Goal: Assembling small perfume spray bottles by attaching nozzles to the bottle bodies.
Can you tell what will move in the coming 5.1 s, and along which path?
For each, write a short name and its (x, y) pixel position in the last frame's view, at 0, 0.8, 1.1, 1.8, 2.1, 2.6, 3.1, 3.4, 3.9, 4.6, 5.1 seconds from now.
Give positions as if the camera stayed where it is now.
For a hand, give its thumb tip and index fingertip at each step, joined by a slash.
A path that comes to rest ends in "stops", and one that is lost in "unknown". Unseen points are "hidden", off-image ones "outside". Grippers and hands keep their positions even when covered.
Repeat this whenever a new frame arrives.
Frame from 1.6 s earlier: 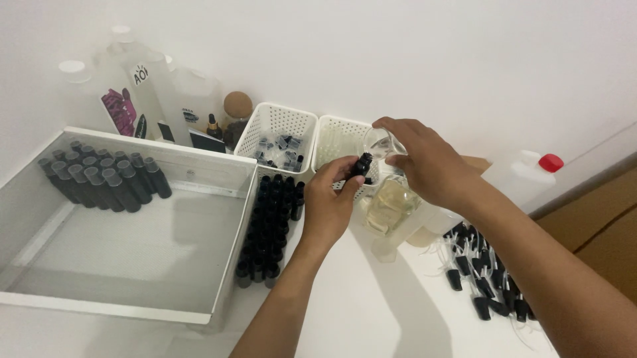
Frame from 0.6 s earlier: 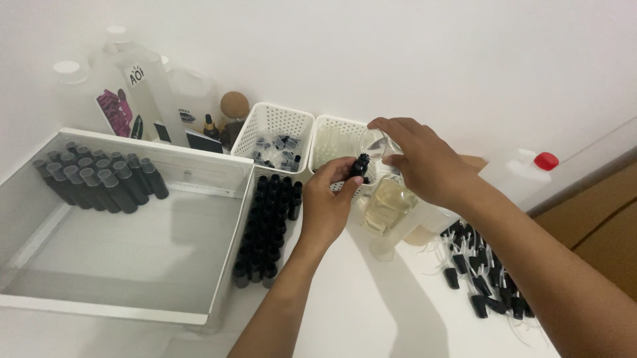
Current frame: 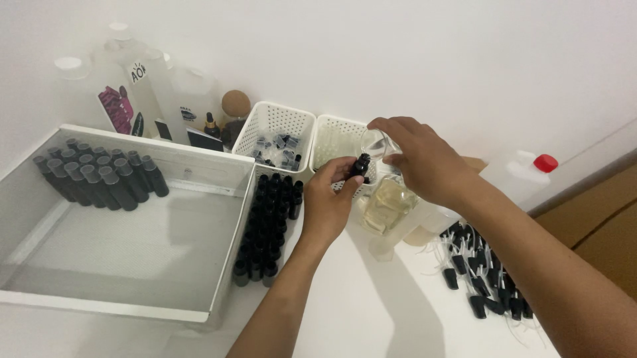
small black bottle body: (357, 169) (351, 168) (350, 168) (348, 168) (347, 167) (347, 168) (346, 169) (347, 169) (346, 169) (339, 165) (345, 169)
small clear glass beaker: (379, 149) (368, 148) (365, 147) (361, 145) (360, 145) (359, 144) (356, 145) (356, 145) (358, 144) (435, 218) (445, 317)
left hand: (359, 179)/(354, 160) (353, 177)/(348, 159) (352, 176)/(347, 158) (349, 176)/(344, 158) (348, 176)/(344, 158) (348, 177)/(345, 159) (346, 177)/(343, 160) (347, 177)/(344, 160) (346, 177)/(345, 160) (341, 174)/(337, 156) (346, 177)/(340, 160)
right hand: (389, 157)/(371, 125) (381, 156)/(363, 125) (379, 157)/(361, 126) (377, 157)/(358, 127) (378, 156)/(357, 127) (380, 155)/(354, 127) (378, 156)/(353, 129) (385, 157)/(352, 131) (399, 159)/(348, 135) (410, 247)/(423, 192) (431, 345)/(439, 296)

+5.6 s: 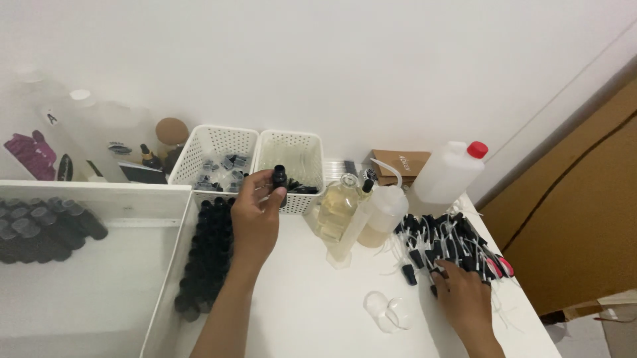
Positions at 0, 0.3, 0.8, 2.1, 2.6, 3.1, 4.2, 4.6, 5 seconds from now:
small black bottle body: (280, 182) (279, 181) (289, 188) (288, 198) (287, 191) (278, 187) (283, 204) (273, 212) (274, 190)
black spray nozzle with dip tube: hidden (460, 241) (376, 220) (303, 187) (290, 178) (280, 170) (280, 165) (281, 171) (283, 161)
left hand: (280, 190)/(274, 175) (282, 189)/(276, 173) (294, 195)/(288, 177) (292, 195)/(295, 172) (276, 184)/(293, 190) (273, 183)/(288, 185) (276, 190)/(291, 181) (266, 191)/(286, 208) (277, 184)/(280, 180)
right hand: (436, 276)/(438, 263) (456, 251)/(463, 238) (371, 222)/(376, 203) (290, 165)/(325, 192) (285, 180)/(281, 176) (283, 169)/(280, 156) (279, 171)/(273, 170) (287, 169)/(257, 184) (280, 160)/(267, 169)

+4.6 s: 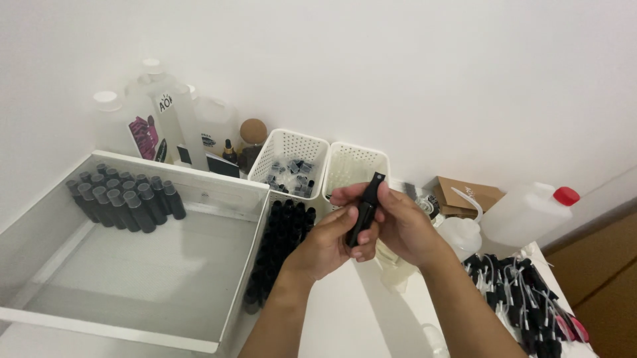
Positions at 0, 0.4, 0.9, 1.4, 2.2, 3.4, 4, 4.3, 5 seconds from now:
small black bottle body: (359, 225) (360, 203) (371, 194) (392, 191) (390, 195) (384, 190) (335, 187) (228, 189) (166, 210)
black spray nozzle with dip tube: (374, 186) (374, 176) (374, 165) (402, 156) (400, 159) (386, 165) (335, 165) (228, 166) hidden
small clear plastic cap: hidden hidden hidden hidden (356, 136) (389, 159) (335, 159) (228, 160) hidden
left hand: (355, 203)/(372, 223) (366, 198)/(366, 194) (367, 200)/(358, 173) (305, 164)/(309, 160) (347, 134)/(342, 131) (372, 142)/(382, 170) (312, 142)/(327, 155) (233, 157)/(231, 163) (154, 204)/(160, 195)
right hand: (383, 186)/(345, 194) (372, 176)/(352, 181) (370, 211)/(366, 191) (394, 202)/(386, 190) (389, 205)/(390, 203) (389, 202)/(400, 211) (400, 201)/(405, 207) stops

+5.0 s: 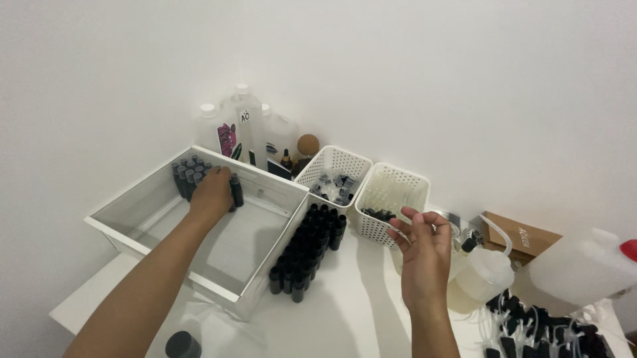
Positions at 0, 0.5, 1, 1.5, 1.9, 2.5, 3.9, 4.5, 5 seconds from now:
clear plastic measuring cylinder: hidden hidden hidden (439, 284) (389, 253) (385, 248) stops
glass bottle of pale yellow liquid: (450, 254) (450, 254) (450, 254) (450, 254) (450, 254) (423, 265) (433, 277) (439, 269) (446, 270)
left hand: (222, 191)/(227, 185) (224, 187)/(223, 178) (346, 238)/(344, 232) (410, 310)/(404, 288) (378, 281)/(375, 272) (370, 279)/(372, 264) (373, 275)/(375, 257) stops
right hand: (419, 218)/(425, 219) (420, 218)/(423, 218) (436, 225)/(433, 222) (450, 267)/(456, 261) (438, 253)/(465, 240) (409, 272)/(453, 258) (414, 277)/(435, 236) (415, 269)/(419, 223) (423, 268)/(422, 223)

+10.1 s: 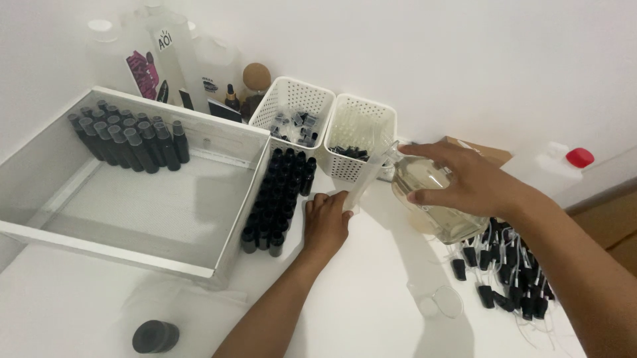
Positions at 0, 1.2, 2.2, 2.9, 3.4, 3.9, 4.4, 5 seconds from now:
glass bottle of pale yellow liquid: (435, 198) (434, 197) (426, 197) (402, 189) (405, 184) stops
plastic squeeze bottle with curved spout: (422, 224) (422, 224) (422, 224) (422, 224) (422, 224) (422, 224) (457, 206) (460, 207)
right hand: (414, 198)/(401, 149) (412, 197)/(403, 149) (407, 204)/(402, 151) (391, 201)/(432, 162) (412, 196)/(448, 154) (464, 208)/(515, 190) (425, 218)/(463, 193) (444, 225)/(467, 187)

